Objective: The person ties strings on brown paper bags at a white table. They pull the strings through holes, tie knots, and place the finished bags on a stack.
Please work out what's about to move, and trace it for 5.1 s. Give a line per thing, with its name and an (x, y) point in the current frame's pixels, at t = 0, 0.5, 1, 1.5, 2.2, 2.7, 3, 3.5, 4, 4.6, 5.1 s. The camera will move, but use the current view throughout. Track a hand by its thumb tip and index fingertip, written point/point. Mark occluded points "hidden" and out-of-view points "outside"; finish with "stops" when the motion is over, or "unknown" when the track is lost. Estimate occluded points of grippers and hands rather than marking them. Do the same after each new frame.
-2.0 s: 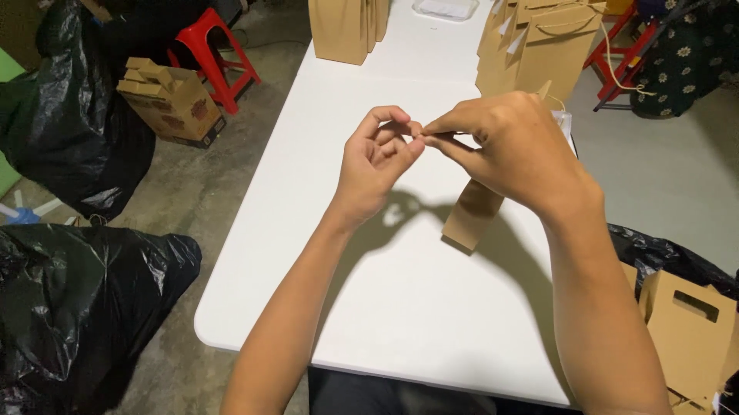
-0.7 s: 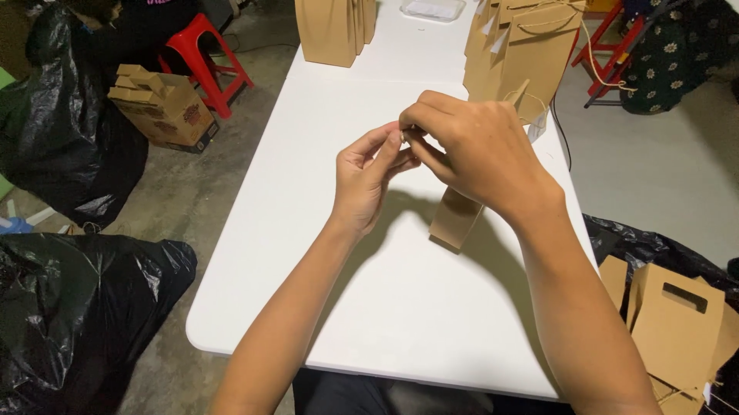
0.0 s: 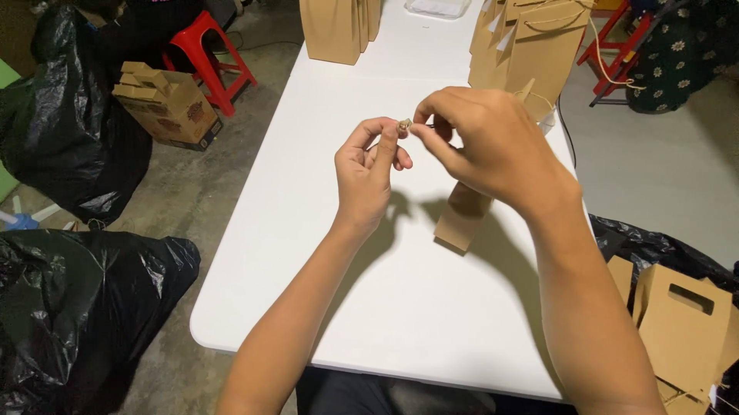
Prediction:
brown paper bag with string and tag: (476, 196) (478, 194) (488, 169) (442, 183) (424, 175) (424, 165) (433, 168) (635, 225) outside (698, 310) (698, 310)
left hand: (393, 126)/(401, 132) (389, 125)/(395, 132) (411, 158)/(408, 121) (425, 159)/(420, 141) (418, 155)/(404, 145) (411, 155)/(379, 126) (423, 164)/(398, 153) (454, 205)/(429, 184) (407, 163)/(389, 139) (407, 165)/(395, 137) (414, 169)/(418, 145)
right hand: (417, 128)/(426, 126) (448, 139)/(405, 134) (400, 146)/(394, 143) (429, 159)/(438, 156) (482, 172)/(491, 176) (536, 101)/(529, 134) (546, 76)/(545, 113) unknown

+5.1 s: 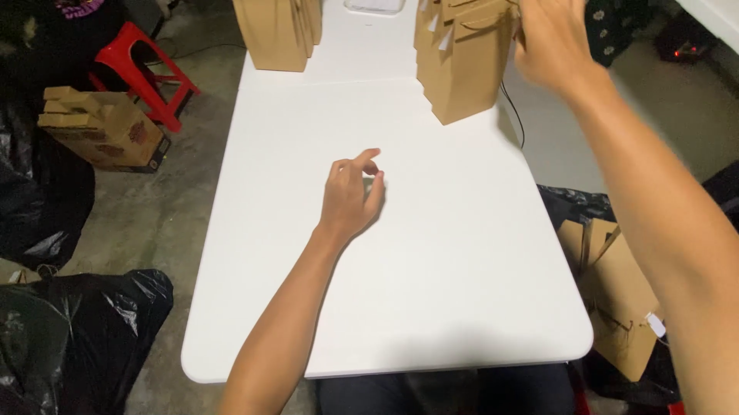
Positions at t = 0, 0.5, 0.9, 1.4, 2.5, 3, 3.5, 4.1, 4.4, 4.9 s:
brown paper bag with string and tag: (473, 67) (474, 99) (396, 160) (357, 145) (374, 143) (379, 158) stops
left hand: (377, 175)/(377, 153) (393, 181)/(384, 159) (437, 212)/(386, 147) (363, 168)/(324, 135) (371, 181)/(341, 153) (359, 171)/(339, 154) (363, 173)/(338, 155) (347, 167)/(332, 144) (349, 168)/(335, 146) (351, 171)/(337, 148)
right hand: (532, 29)/(515, 12) (492, 59)/(476, 27) (394, 117)/(395, 120) (382, 166)/(387, 159) (352, 193)/(347, 194) (520, 100)/(501, 99) (540, 101)/(516, 69) (369, 162)/(394, 181) (365, 156)/(372, 173) (367, 152)/(374, 162)

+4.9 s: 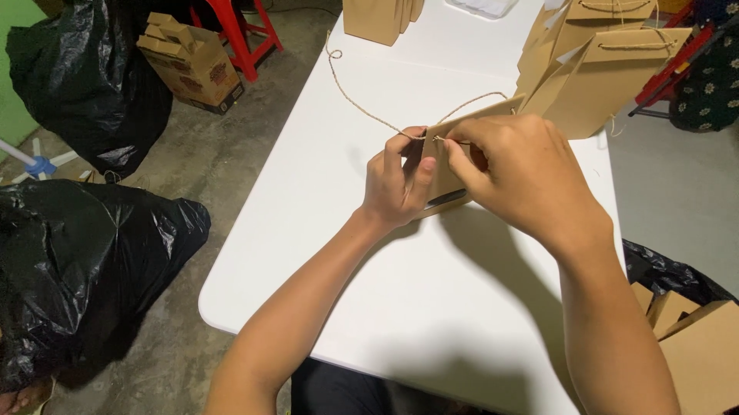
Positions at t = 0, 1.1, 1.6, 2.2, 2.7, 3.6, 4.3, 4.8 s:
brown paper bag with string and tag: (460, 157) (453, 174) (454, 177) (465, 179) (465, 181) (468, 177) (467, 185) (501, 163)
left hand: (426, 160)/(417, 132) (424, 152)/(422, 142) (428, 156)/(428, 148) (438, 151)/(426, 147) (433, 146)/(437, 147) (430, 143)/(440, 137) (386, 144)/(397, 156) (362, 115)/(366, 111)
right hand: (456, 144)/(458, 158) (443, 147)/(451, 148) (445, 152)/(457, 143) (443, 158)/(481, 143) (445, 150)/(484, 139) (464, 152)/(479, 133) (448, 153)/(487, 145) (498, 123)/(536, 122)

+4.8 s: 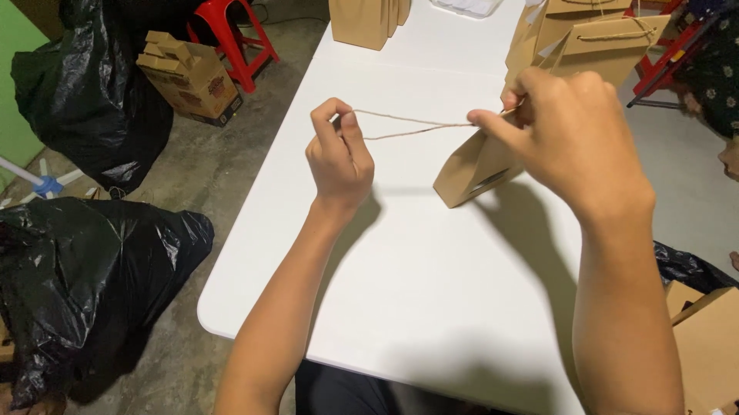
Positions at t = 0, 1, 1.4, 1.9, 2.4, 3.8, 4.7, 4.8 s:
brown paper bag with string and tag: (483, 159) (497, 114) (477, 114) (481, 121) (491, 135) stops
left hand: (345, 119)/(348, 115) (384, 144)/(387, 142) (392, 145)/(394, 141) (408, 152)/(414, 154) (403, 148)/(403, 145) (411, 151)/(425, 135) (432, 147)/(436, 148) (427, 144)/(431, 148)
right hand: (478, 119)/(515, 117) (402, 171)/(391, 150) (406, 155)/(412, 149) (414, 172)/(418, 154) (437, 144)/(449, 148) (444, 143)/(445, 139) (448, 141)/(469, 154) (451, 140)/(472, 157)

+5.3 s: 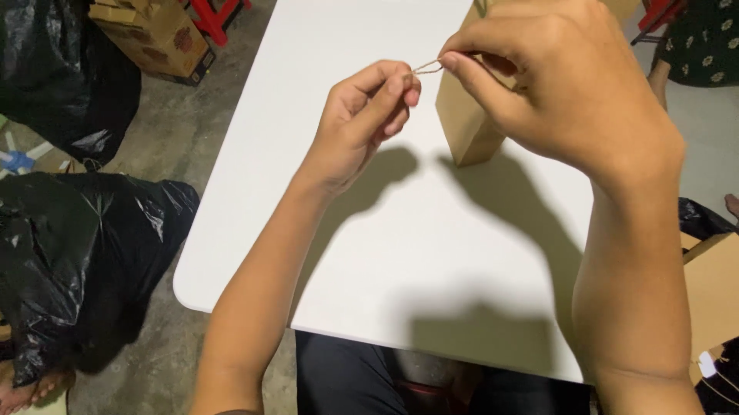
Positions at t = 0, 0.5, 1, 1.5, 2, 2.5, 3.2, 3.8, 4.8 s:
brown paper bag with string and tag: (473, 98) (487, 95) (487, 51) (477, 81) (480, 66) (488, 69) (481, 78) (480, 76) (472, 88)
left hand: (405, 80)/(414, 99) (415, 111)/(413, 126) (375, 59)/(395, 69) (404, 94)/(407, 113) (398, 88)/(387, 90) (430, 106)/(391, 51) (406, 85)/(414, 74) (408, 87)/(428, 107) (392, 93)/(396, 107)
right hand: (457, 58)/(469, 76) (485, 54)/(474, 74) (426, 100)/(464, 128) (431, 103)/(425, 83) (438, 110)/(447, 128) (442, 97)/(471, 107) (436, 85)/(451, 91) (428, 78)/(450, 87) (422, 89)/(431, 91)

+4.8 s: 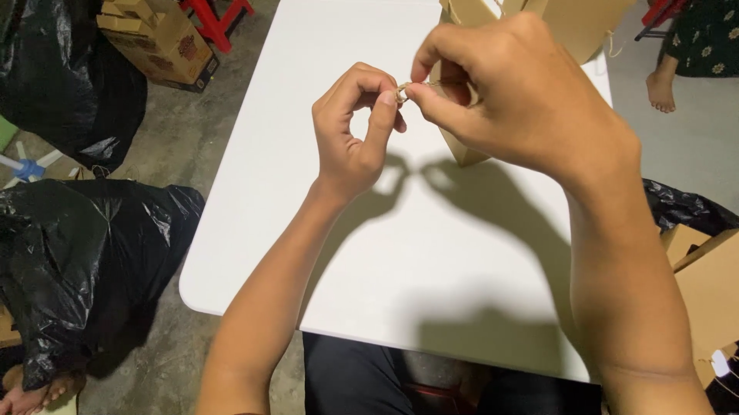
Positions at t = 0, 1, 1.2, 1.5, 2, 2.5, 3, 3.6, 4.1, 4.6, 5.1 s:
brown paper bag with string and tag: (468, 86) (433, 103) (440, 122) (440, 116) (425, 135) (401, 112) (358, 75) (388, 96) (457, 122) (445, 139) (455, 133)
left hand: (389, 93)/(393, 107) (397, 138)/(398, 78) (424, 136)/(399, 54) (423, 106)/(408, 97) (427, 120)/(358, 50) (420, 103)/(396, 79) (376, 112)/(409, 124) (401, 143)/(388, 141) (442, 192)/(421, 82) (411, 145)/(432, 82) (418, 123)/(429, 131)
right hand: (419, 89)/(427, 91) (422, 95)/(408, 104) (419, 127)/(395, 138) (483, 28)/(440, 82) (444, 96)/(428, 101) (451, 116)/(459, 127) (508, 82)/(485, 52) (480, 51)/(441, 55) (474, 44)/(463, 56) (430, 96)/(451, 105) (450, 85)/(462, 93)

